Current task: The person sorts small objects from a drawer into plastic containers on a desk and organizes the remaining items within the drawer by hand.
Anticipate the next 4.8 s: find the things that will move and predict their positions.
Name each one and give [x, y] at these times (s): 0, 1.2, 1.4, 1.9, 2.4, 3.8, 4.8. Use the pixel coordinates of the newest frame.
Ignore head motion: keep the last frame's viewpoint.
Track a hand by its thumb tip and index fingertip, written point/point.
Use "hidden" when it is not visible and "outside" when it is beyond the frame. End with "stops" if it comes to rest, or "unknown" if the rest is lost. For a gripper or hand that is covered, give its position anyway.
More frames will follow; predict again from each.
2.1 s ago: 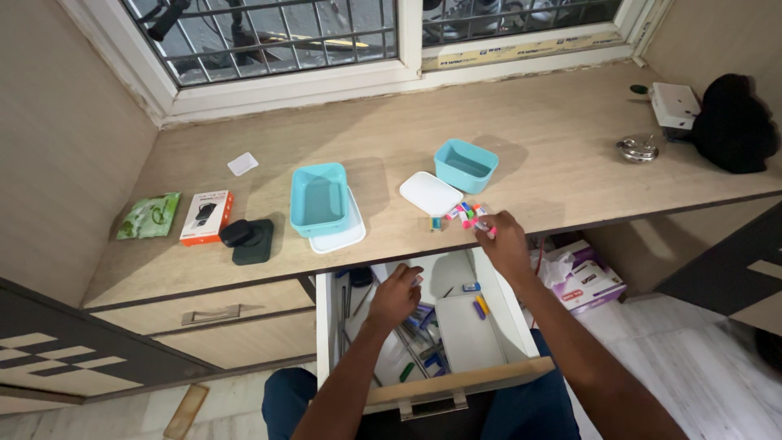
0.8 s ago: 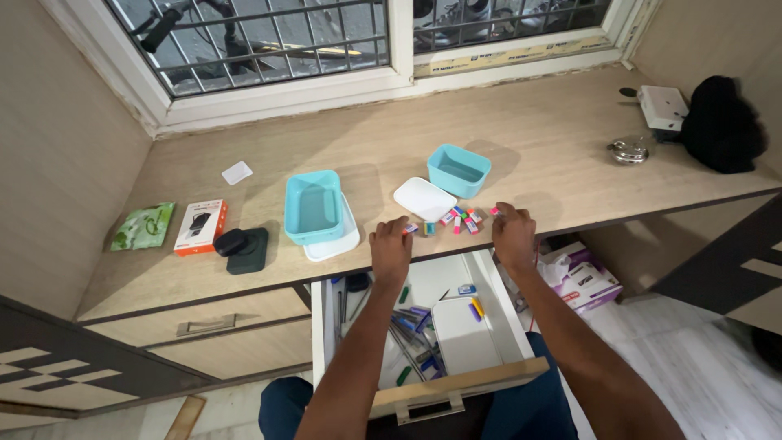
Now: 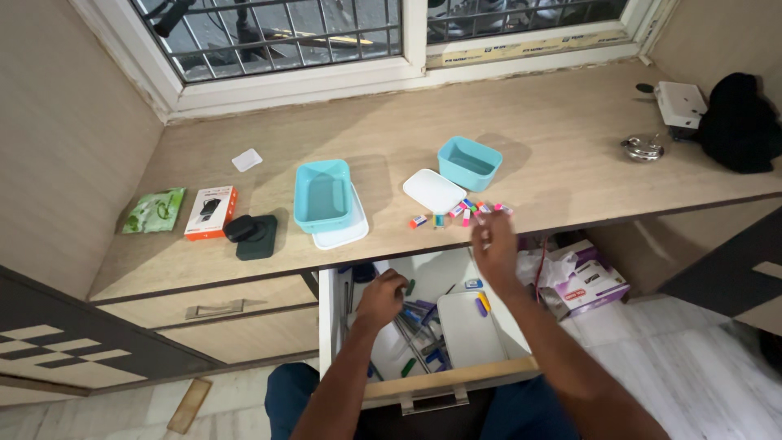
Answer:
blue eraser: [473, 285] [451, 271] [448, 269] [437, 286] [462, 233] [458, 223] [458, 223]
left hand: [399, 289]/[406, 283] [398, 317]/[382, 293] [392, 313]/[382, 293] [383, 311]/[380, 292] [391, 298]/[386, 287] [397, 230]/[396, 220] [379, 291]/[389, 287]
right hand: [476, 227]/[479, 219] [452, 279]/[451, 271] [444, 274]/[442, 267] [438, 284]/[431, 280] [461, 238]/[458, 227] [447, 266]/[444, 261] [447, 269]/[445, 264]

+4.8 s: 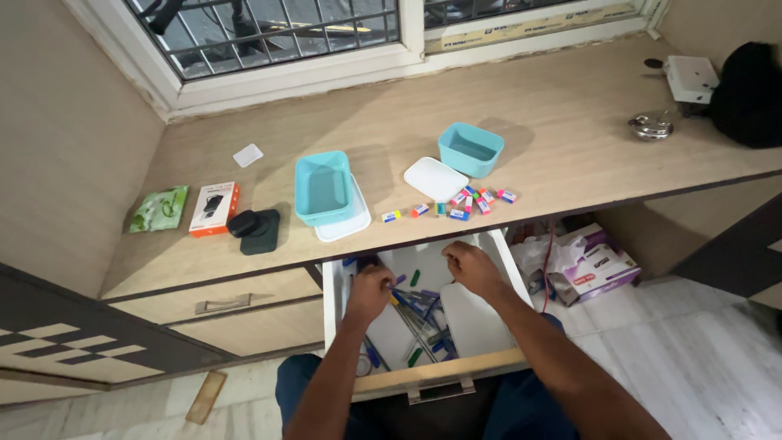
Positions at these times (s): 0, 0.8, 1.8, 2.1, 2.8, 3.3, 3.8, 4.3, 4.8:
blue eraser: hidden hidden [414, 281] [424, 273] [510, 202] [503, 204] stops
bunch of pens: [419, 313] [418, 315] [417, 313] [417, 313] [417, 313] [421, 305] [417, 303] [402, 296] [402, 296]
left hand: [381, 284]/[391, 279] [407, 313]/[405, 296] [412, 289]/[409, 276] [408, 282]/[405, 261] [388, 276]/[393, 267] [409, 326]/[412, 308] [391, 300]/[399, 287] [414, 248]/[422, 247] [453, 220]/[434, 186]
right hand: [450, 260]/[447, 255] [434, 309]/[428, 295] [421, 290]/[416, 277] [430, 279]/[424, 266] [503, 204]/[505, 198] [455, 297]/[447, 289] [477, 270]/[480, 274] [483, 220]/[487, 216] [490, 174]/[485, 156]

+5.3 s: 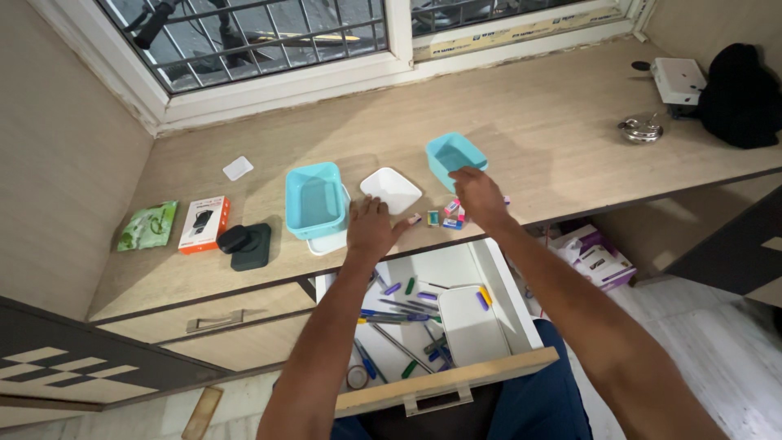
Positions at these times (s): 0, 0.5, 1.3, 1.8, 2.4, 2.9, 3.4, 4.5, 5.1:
small teal container: [456, 160] [425, 175] stops
green eraser: hidden hidden [459, 201] [459, 201] [459, 201] [461, 196] [416, 169] hidden [413, 179]
left hand: [410, 221]/[381, 202] [390, 227]/[380, 211] [387, 245]/[375, 217] stops
right hand: [458, 185]/[451, 177] [433, 193]/[428, 185] [473, 191]/[474, 180] [411, 172]/[416, 165] [454, 159]/[457, 161] [458, 183]/[462, 177] [421, 166]/[414, 161] [420, 170]/[418, 168] [460, 154]/[466, 152]

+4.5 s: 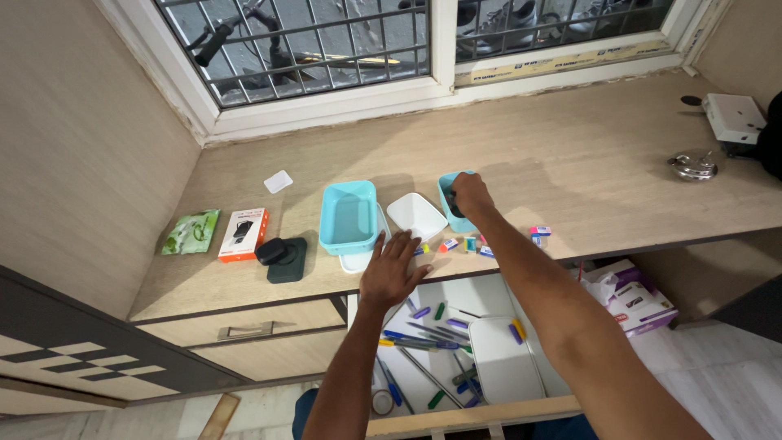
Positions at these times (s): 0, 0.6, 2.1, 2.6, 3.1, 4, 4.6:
pink eraser: [539, 231] [539, 231] [539, 231] [539, 231] [539, 231] [539, 231] [551, 214]
pink eraser: [489, 236] [489, 236] [463, 187] hidden hidden [460, 200] [460, 200]
right hand: [459, 193]/[457, 190] [503, 179]/[509, 178] [469, 194]/[457, 181] [468, 198]/[460, 194] [467, 198]/[460, 194] [554, 223]/[551, 214] [555, 222]/[558, 213]

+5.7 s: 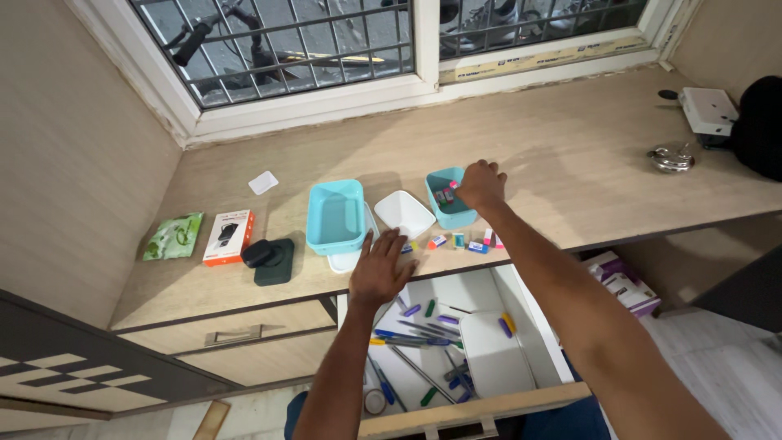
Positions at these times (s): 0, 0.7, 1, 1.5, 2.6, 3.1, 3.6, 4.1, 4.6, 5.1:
blue eraser: [523, 235] [523, 235] [523, 235] [523, 235] [523, 235] [523, 235] [523, 235] [530, 229] [525, 227] [523, 216]
right hand: [458, 192]/[470, 180] [459, 200]/[466, 186] [461, 202]/[468, 187] [461, 196]/[465, 189] [456, 203]/[442, 200] [459, 185]/[447, 184] [517, 224]/[515, 212] [521, 232]/[516, 224] [521, 231]/[514, 224] [500, 254]/[500, 234]

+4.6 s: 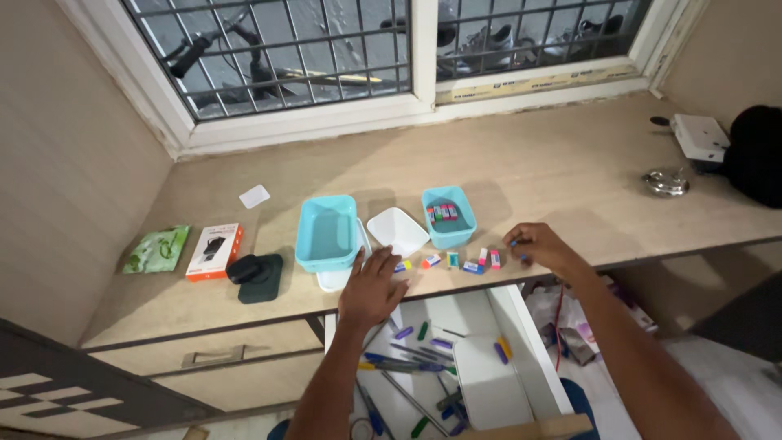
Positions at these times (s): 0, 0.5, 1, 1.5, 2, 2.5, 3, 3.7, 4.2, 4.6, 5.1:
orange eraser: [430, 262] [430, 262] [430, 262] [430, 262] [430, 262] [430, 258] [426, 245] [420, 226] [430, 207] [433, 212] [438, 219]
yellow eraser: [402, 265] [402, 265] [402, 265] [402, 265] hidden hidden hidden [408, 226] [405, 265] stops
blue eraser: [518, 248] [517, 236] [515, 224] hidden hidden hidden hidden hidden hidden hidden hidden
pink eraser: [495, 258] [495, 258] [498, 227] [435, 210] hidden hidden hidden [432, 215] stops
left hand: [404, 285]/[396, 260] [405, 284]/[396, 257] [406, 284]/[397, 258] [403, 285]/[394, 258] [409, 260]/[407, 249] [429, 263]/[423, 256] [414, 247]/[418, 236] [427, 230]/[415, 216] [432, 214]/[429, 199] [438, 222]/[441, 218] [436, 222]/[444, 217]
right hand: [514, 252]/[507, 245] [493, 276]/[493, 255] [498, 239]/[496, 224] [443, 224]/[437, 207] [437, 221]/[430, 217] [439, 227]/[432, 221] [438, 227]/[430, 220] [502, 199]/[497, 183] [510, 214]/[509, 203] stops

